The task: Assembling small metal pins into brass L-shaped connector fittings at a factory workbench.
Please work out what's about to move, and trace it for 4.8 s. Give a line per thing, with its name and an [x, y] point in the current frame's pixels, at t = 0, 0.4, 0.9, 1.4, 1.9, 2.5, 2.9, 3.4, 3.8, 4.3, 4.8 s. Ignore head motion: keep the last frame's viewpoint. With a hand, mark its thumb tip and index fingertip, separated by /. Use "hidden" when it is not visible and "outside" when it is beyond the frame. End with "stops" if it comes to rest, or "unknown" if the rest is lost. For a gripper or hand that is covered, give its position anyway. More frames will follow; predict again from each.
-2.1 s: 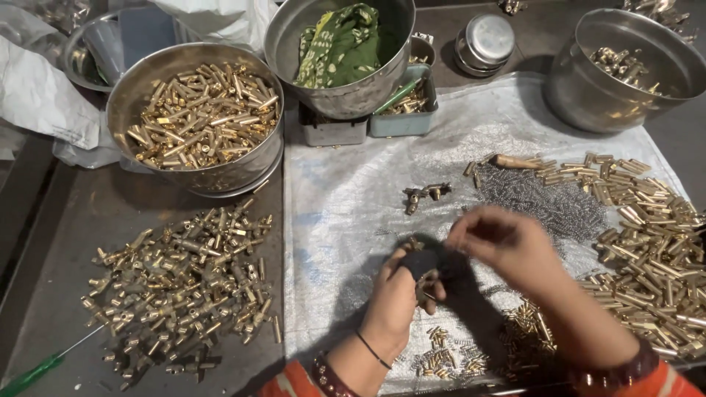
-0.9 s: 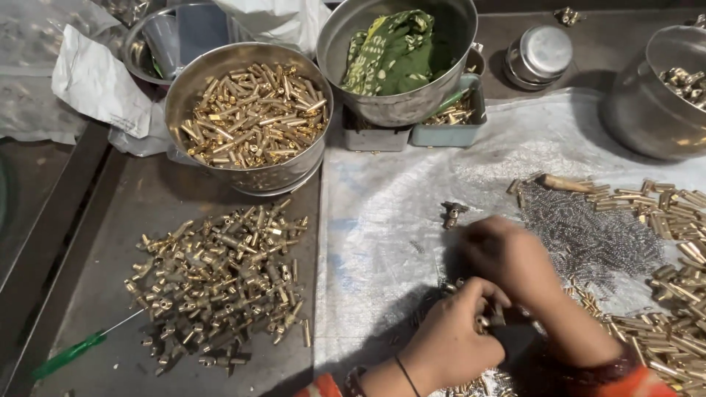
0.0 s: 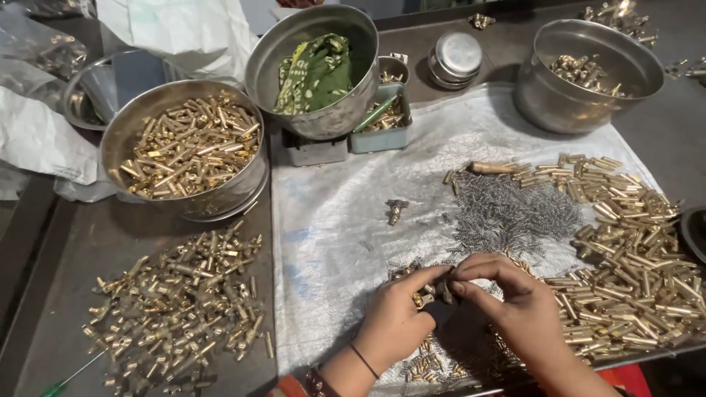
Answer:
brass connector fitting: [395, 211] [395, 211] [395, 211] [395, 211] [395, 211] [395, 211] [395, 211] [395, 211] [395, 211] [410, 207] [387, 257]
handful of brass fittings: hidden hidden hidden hidden hidden [406, 292] [401, 294] [407, 301] [411, 302] [424, 319] hidden
left hand: [430, 310]/[444, 268] [442, 308]/[451, 289] [440, 300]/[452, 285] [441, 324]/[454, 300] [441, 327]/[455, 310] [410, 255]/[424, 277] [396, 266]/[419, 277] [402, 266]/[421, 283] [407, 260]/[428, 283] [432, 278]/[446, 292] [440, 296]/[458, 299]
right hand: [463, 291]/[462, 281] [490, 277]/[483, 265] [557, 281]/[557, 267] [472, 291]/[465, 280] [469, 304]/[457, 286] [450, 345]/[436, 328] [431, 355]/[427, 338] [436, 297]/[431, 281] [433, 297]/[434, 284] [417, 213]/[417, 204] [391, 246]/[386, 242]

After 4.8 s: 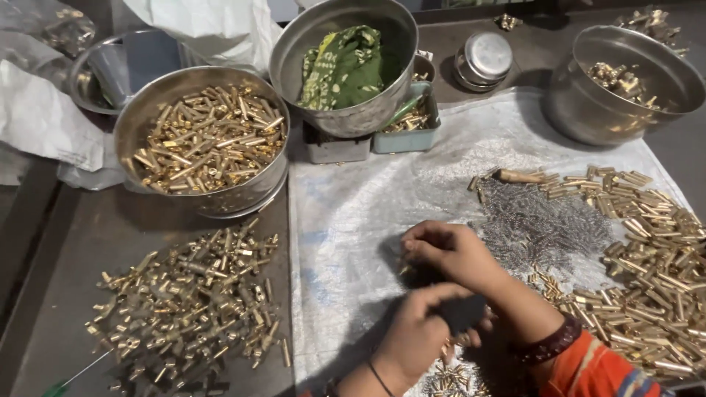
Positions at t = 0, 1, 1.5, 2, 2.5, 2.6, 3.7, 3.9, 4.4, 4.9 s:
brass connector fitting: hidden [512, 378] [464, 304] [446, 305] [363, 244] [361, 242] [436, 293] [435, 295] hidden hidden
left hand: [465, 307]/[484, 311] outside/[513, 370] [464, 332]/[468, 318] [446, 323]/[455, 301] [375, 258]/[379, 232] [374, 255]/[379, 233] [433, 320]/[441, 305] [430, 326]/[445, 310] [425, 278]/[439, 296] [409, 256]/[427, 291]
right hand: [410, 251]/[405, 247] [420, 276]/[406, 261] [479, 290]/[472, 276] [470, 315]/[463, 301] [394, 335]/[405, 321] [398, 333]/[405, 321] [460, 298]/[456, 278] [456, 303]/[450, 285] [475, 303]/[470, 280] [461, 309]/[461, 296]

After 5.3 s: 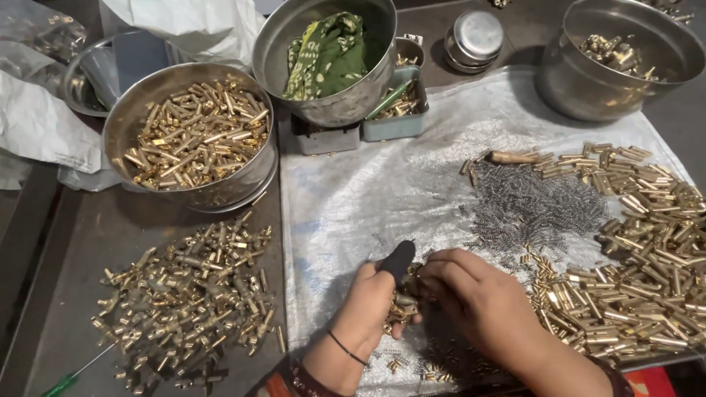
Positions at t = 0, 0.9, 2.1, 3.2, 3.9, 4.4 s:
brass connector fitting: hidden hidden [439, 284] [423, 262] [464, 294] [459, 298]
left hand: [404, 254]/[416, 281] [194, 279]/[169, 251] [448, 303]/[454, 287] [430, 283]/[443, 257] [471, 318]/[474, 305] [462, 319]/[473, 311]
right hand: [431, 288]/[428, 273] [663, 259]/[665, 255] [476, 290]/[473, 265] [575, 284]/[574, 261] [487, 281]/[483, 275] [478, 296]/[482, 285]

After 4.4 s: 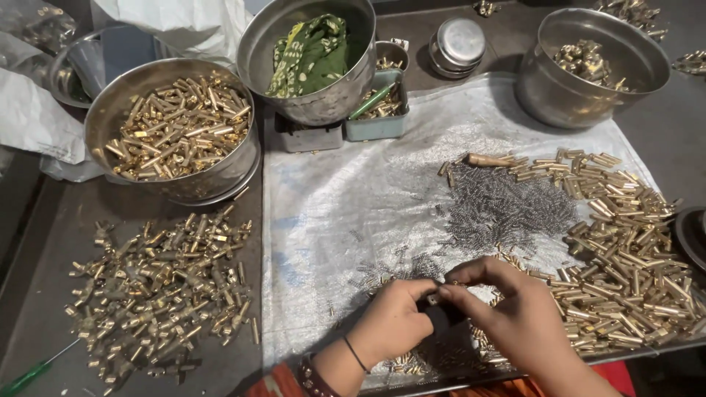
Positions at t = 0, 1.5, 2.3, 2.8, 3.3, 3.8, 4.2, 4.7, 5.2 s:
steel pot: [591, 68] [591, 68] [591, 68] [591, 68] [591, 68] [591, 68] [580, 84] [506, 122] [534, 122]
batch of brass fittings: [585, 64] [585, 64] [585, 64] [585, 64] [585, 64] [585, 64] [563, 88] [471, 184] [454, 191]
brass connector fitting: [435, 297] [418, 293] hidden hidden hidden hidden hidden hidden hidden
left hand: [436, 318]/[448, 310] [406, 278]/[423, 288] [371, 292]/[381, 270] [249, 278]/[257, 238] [450, 192]/[434, 152] [512, 261]/[530, 214] [401, 155]/[406, 151] [412, 145]/[424, 154] [377, 149]/[409, 154]
right hand: [452, 295]/[457, 285] [436, 306]/[436, 293] [443, 324]/[450, 312] [462, 325]/[465, 312] [494, 179]/[493, 147] [634, 116]/[642, 97] [619, 127]/[632, 104] [548, 165]/[551, 160] [611, 123]/[650, 87]

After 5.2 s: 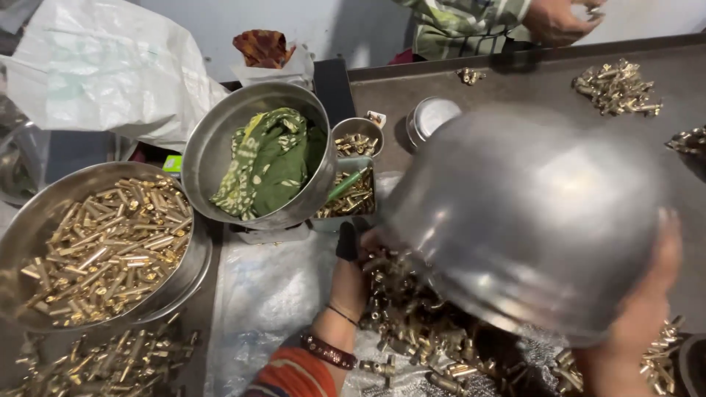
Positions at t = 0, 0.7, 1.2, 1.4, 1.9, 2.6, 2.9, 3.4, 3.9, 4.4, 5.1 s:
steel pot: [524, 221] [583, 163] stops
tapered wooden tool: hidden hidden hidden hidden hidden [480, 332] [355, 198] [333, 204] stops
batch of brass fittings: [425, 314] [431, 299] [401, 303] stops
left hand: [348, 228]/[385, 230] [346, 255]/[374, 250] [314, 285]/[321, 257] [250, 347]/[268, 314] outside outside outside outside/[271, 395] outside outside outside
right hand: [614, 249]/[664, 223] [508, 269]/[503, 247] [495, 282]/[479, 257] [544, 390]/[538, 365] [627, 368]/[643, 343] [500, 351]/[503, 316] [389, 220]/[395, 202] [526, 330]/[528, 311] [399, 383]/[393, 355] outside/[384, 394] outside

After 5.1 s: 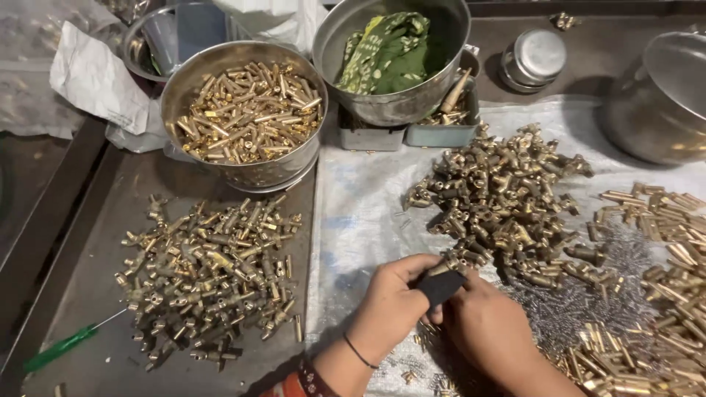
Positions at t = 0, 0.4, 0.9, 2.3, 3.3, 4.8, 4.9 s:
brass connector fitting: [443, 267] [447, 286] [461, 305] [417, 264] [460, 319] [438, 310] [441, 313]
left hand: [440, 284]/[451, 268] [452, 309]/[460, 283] [461, 325]/[477, 317] [422, 284]/[439, 259] [456, 304]/[465, 321] [433, 287]/[447, 304] [434, 287]/[448, 306]
right hand: [446, 310]/[453, 300] [528, 299]/[516, 263] [495, 316]/[480, 304] [460, 330]/[455, 307] [475, 319]/[467, 302] [459, 317]/[459, 304] [459, 320]/[458, 308]

